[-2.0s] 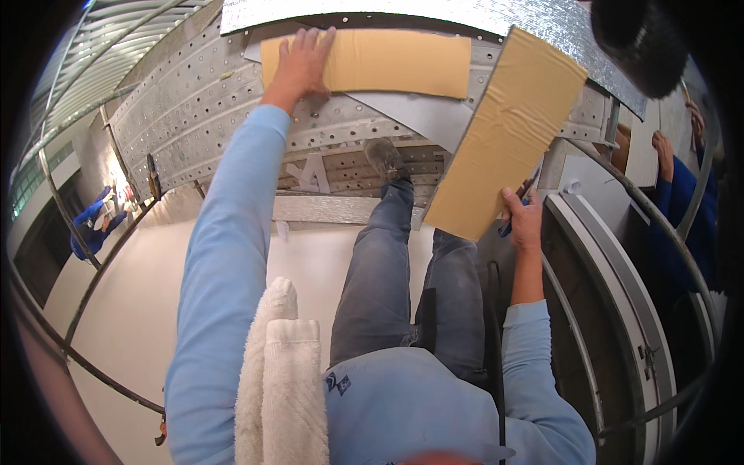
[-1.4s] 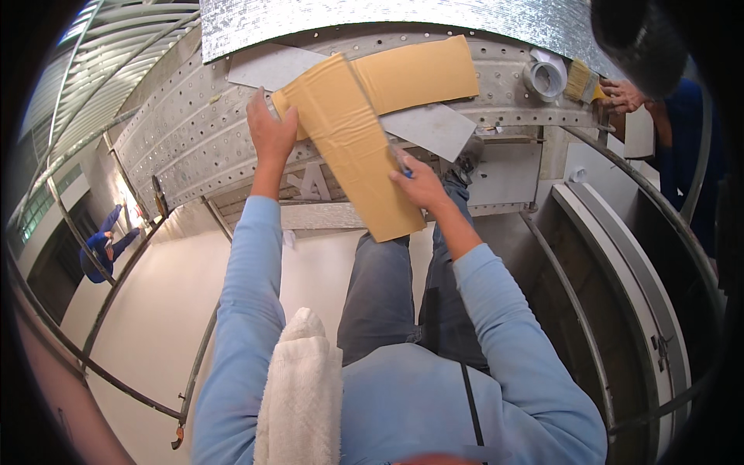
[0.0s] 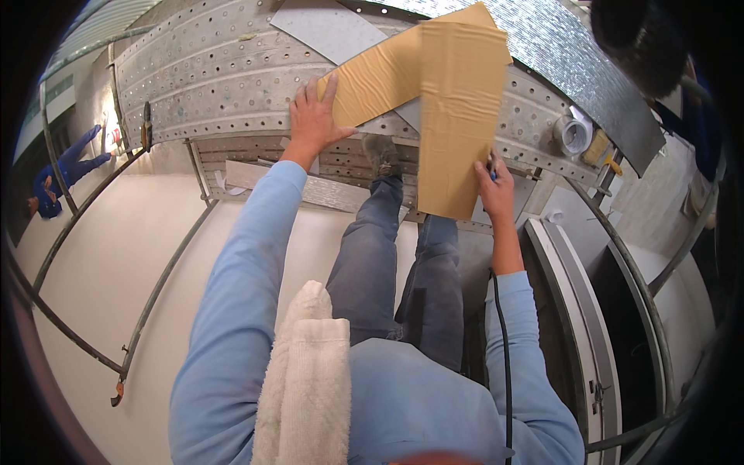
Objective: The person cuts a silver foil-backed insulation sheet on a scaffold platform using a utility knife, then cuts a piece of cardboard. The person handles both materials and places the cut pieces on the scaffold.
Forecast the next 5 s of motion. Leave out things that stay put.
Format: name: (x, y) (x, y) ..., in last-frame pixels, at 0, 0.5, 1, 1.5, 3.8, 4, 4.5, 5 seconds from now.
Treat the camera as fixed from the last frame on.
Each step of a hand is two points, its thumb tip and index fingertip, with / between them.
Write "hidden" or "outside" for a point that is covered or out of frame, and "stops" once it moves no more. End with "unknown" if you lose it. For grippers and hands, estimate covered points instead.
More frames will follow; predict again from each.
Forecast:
creased tan-backed insulation strip: (460, 119) (378, 113) (382, 109) (382, 107) (384, 115) stops
tan-backed insulation piece: (398, 66) (416, 59) stops
blue utility knife: (493, 169) (428, 126) (427, 118) (426, 118) (393, 53) (394, 52) (390, 48) (408, 81)
left hand: (352, 128)/(336, 74) (335, 125)/(300, 86) (386, 111)/(368, 62) (387, 111)/(374, 60) (408, 106)/(379, 55) unknown
right hand: (475, 164)/(485, 145) (418, 134)/(418, 110) (416, 124)/(417, 107) (415, 123)/(416, 104) (394, 64)/(403, 70) (394, 66)/(400, 64) (394, 75)/(398, 75) (409, 98)/(416, 98)

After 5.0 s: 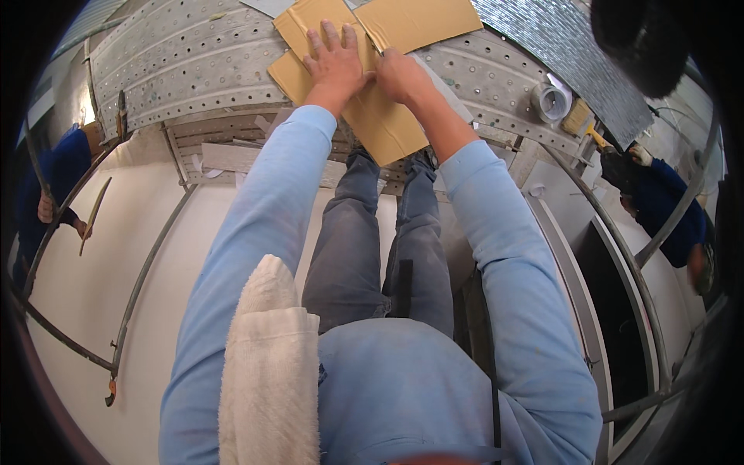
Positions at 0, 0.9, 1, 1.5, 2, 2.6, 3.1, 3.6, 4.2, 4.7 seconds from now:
blue utility knife: (379, 50) (379, 43) (378, 43) (379, 45) (378, 45) (409, 94) (366, 24) (369, 36) (411, 105) (363, 28)
right hand: (380, 66)/(388, 66) (379, 53)/(388, 55) (379, 52)/(388, 54) (379, 55)/(386, 56) (380, 59)/(385, 56) (410, 97)/(416, 96) (368, 34)/(377, 33) (372, 50)/(379, 47) (414, 114)/(419, 113) (360, 39)/(367, 35)

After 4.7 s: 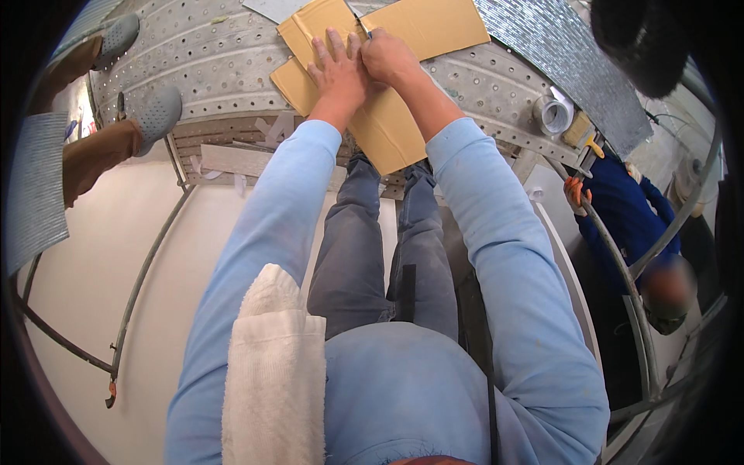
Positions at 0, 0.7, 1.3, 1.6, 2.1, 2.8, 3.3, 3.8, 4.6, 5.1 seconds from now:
creased tan-backed insulation strip: (357, 90) (357, 90) (357, 90) (357, 90) (350, 75) (499, 73) (495, 67) stops
tan-backed insulation piece: (389, 28) (389, 28) (389, 28) (389, 28) (390, 37) (343, 54) (300, 111) (289, 116) (337, 125) (423, 135)
blue utility knife: (367, 35) (367, 31) (397, 86) (428, 119) (393, 93) (514, 123) (434, 77) (407, 93) (449, 123) (534, 157)
left hand: (386, 77)/(352, 33) (384, 83)/(354, 33) (380, 84)/(350, 32) (379, 83)/(348, 34) (329, 78)/(300, 97) (253, 100)/(258, 91) (225, 140)/(236, 122) (232, 140)/(249, 124) (264, 119)/(258, 113) (271, 109)/(291, 100)
right hand: (365, 47)/(372, 42) (366, 47)/(375, 45) (401, 96)/(407, 94) (412, 128)/(428, 125) (372, 116)/(400, 93) (493, 119)/(506, 114) (410, 68)/(416, 71) (404, 84)/(383, 93) (416, 131)/(435, 120) (518, 157)/(501, 139)

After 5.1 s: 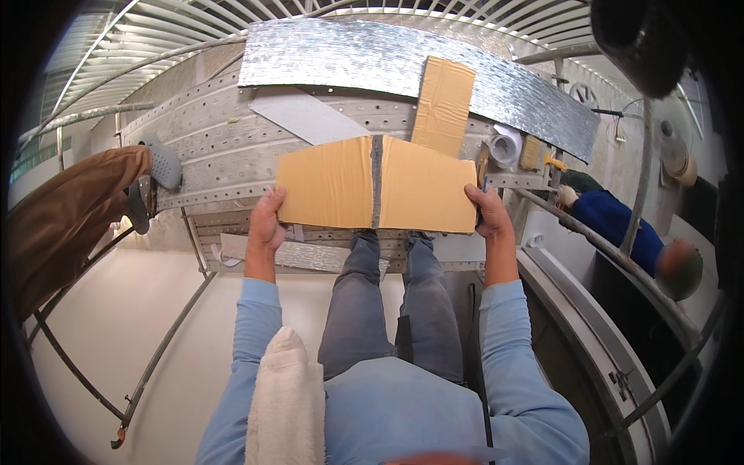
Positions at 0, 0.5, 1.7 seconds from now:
tan-backed insulation piece: (375, 183) (299, 194) (417, 216)
short tan-backed insulation piece: hidden (512, 184) (475, 126)
blue utility knife: (484, 184) (556, 199) (490, 184)
left hand: (278, 186)/(292, 180) (252, 206)/(259, 200) (383, 240)/(379, 221)
right hand: (467, 187)/(455, 181) (544, 197)/(540, 194) (479, 179)/(469, 184)

